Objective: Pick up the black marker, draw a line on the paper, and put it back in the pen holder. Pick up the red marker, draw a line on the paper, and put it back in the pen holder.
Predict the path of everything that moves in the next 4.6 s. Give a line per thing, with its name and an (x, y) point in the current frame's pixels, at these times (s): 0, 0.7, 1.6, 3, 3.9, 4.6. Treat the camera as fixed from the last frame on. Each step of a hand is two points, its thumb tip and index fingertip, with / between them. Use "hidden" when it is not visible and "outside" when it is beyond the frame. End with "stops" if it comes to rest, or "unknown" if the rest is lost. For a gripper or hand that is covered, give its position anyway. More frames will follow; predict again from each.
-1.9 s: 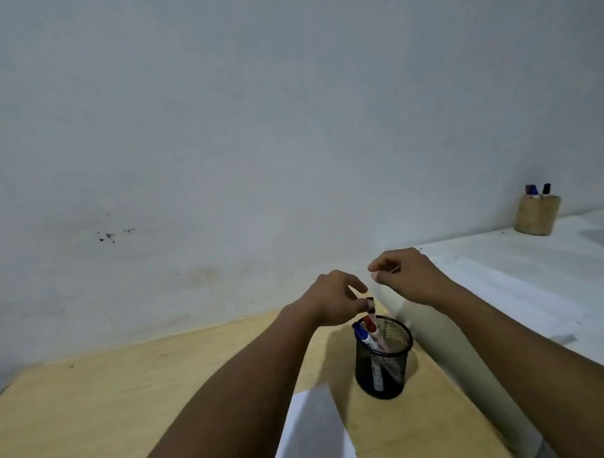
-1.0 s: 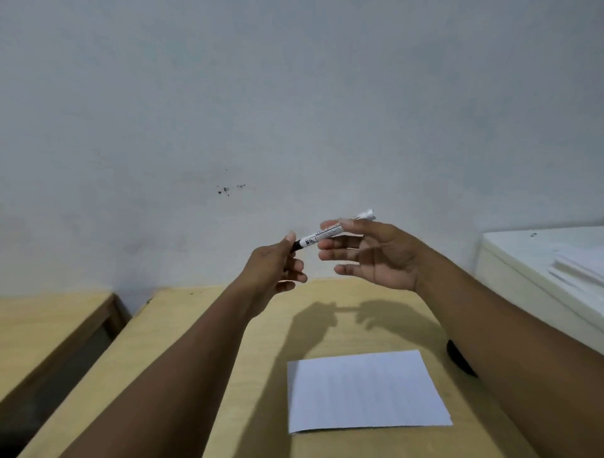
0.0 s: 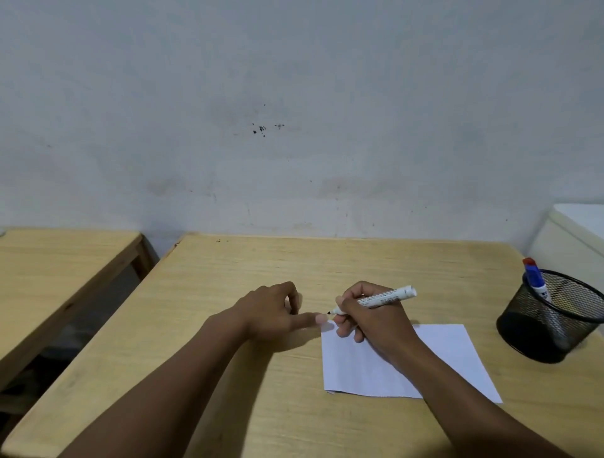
black marker: (374, 301) (360, 305) (481, 220) (530, 243) (549, 299) (549, 299)
red marker: (536, 279) (536, 279) (536, 279) (536, 279) hidden (405, 205)
black marker cap: (291, 297) (297, 315) (394, 223) hidden (540, 272) (540, 272)
red marker cap: (529, 263) (529, 263) (529, 263) (529, 263) hidden (364, 178)
left hand: (326, 318)/(297, 311) (332, 348)/(302, 310) (392, 218)/(396, 226) (489, 221)/(484, 230) (521, 255)/(524, 268) (358, 168)/(367, 181)
right hand: (337, 298)/(343, 308) (323, 310)/(337, 319) (457, 215)/(449, 220) (549, 240)/(546, 245) (570, 253)/(557, 249) (402, 196)/(397, 195)

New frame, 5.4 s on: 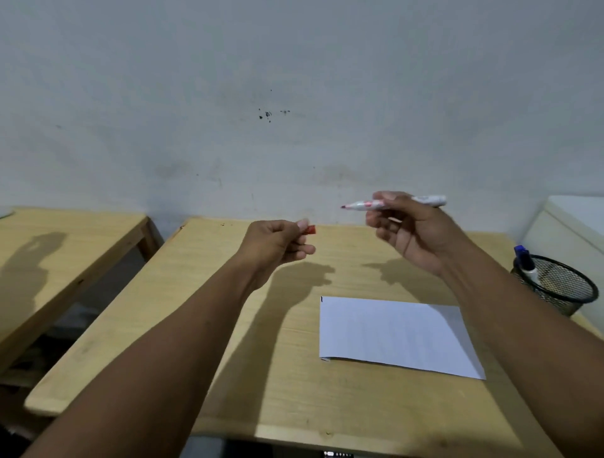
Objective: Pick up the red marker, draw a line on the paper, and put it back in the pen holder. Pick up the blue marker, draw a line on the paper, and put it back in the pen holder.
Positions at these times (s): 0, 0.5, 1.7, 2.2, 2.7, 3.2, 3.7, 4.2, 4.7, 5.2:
red marker: (394, 203) (370, 275) (446, 190) (497, 190) (491, 209) (532, 273) stops
blue marker: (528, 264) (528, 264) (528, 264) (528, 264) (528, 264) (528, 264) (528, 264) (533, 281) (507, 223) (345, 216)
red marker cap: (310, 229) (307, 293) (358, 201) (436, 194) (478, 220) (523, 246) stops
blue marker cap: (521, 251) (521, 251) (521, 251) (521, 251) (521, 251) (521, 251) (521, 251) (514, 256) (471, 200) (304, 212)
left hand: (308, 225)/(303, 240) (317, 307)/(313, 296) (361, 188)/(361, 206) (442, 183)/(438, 199) (471, 181)/(459, 193) (546, 224)/(515, 234) (494, 245)/(481, 236) (507, 259)/(521, 256) (471, 189)/(463, 196) (301, 201)/(308, 213)
right hand: (382, 201)/(375, 200) (340, 273)/(344, 280) (418, 189)/(412, 193) (464, 185)/(460, 191) (573, 168)/(557, 196) (546, 215)/(550, 220) (517, 192)/(508, 194) (548, 208)/(543, 210) (495, 187)/(490, 194) (352, 205)/(343, 210)

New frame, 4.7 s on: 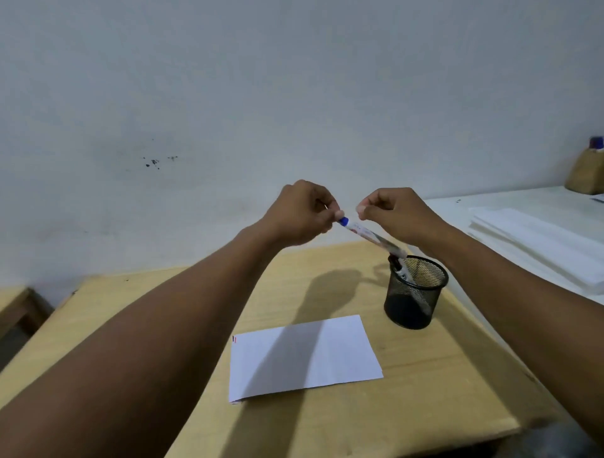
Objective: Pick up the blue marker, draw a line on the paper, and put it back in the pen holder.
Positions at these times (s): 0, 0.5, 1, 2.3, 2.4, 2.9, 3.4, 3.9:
blue marker: (371, 236) (237, 254) (260, 271) (274, 309) (285, 291) (364, 209) (384, 218) (409, 268)
blue marker cap: (343, 221) (198, 256) (220, 284) (211, 338) (206, 328) (304, 225) (344, 225) (391, 241)
left hand: (339, 212)/(335, 219) (192, 246)/(202, 256) (217, 280)/(220, 290) (233, 353)/(220, 342) (217, 337)/(215, 336) (302, 226)/(306, 229) (345, 225)/(344, 230) (402, 253)/(396, 244)
right hand: (359, 207)/(358, 213) (237, 243)/(233, 249) (234, 272)/(233, 277) (242, 321)/(253, 324) (247, 295)/(260, 301) (346, 210)/(338, 218) (367, 201)/(361, 221) (421, 221)/(431, 232)

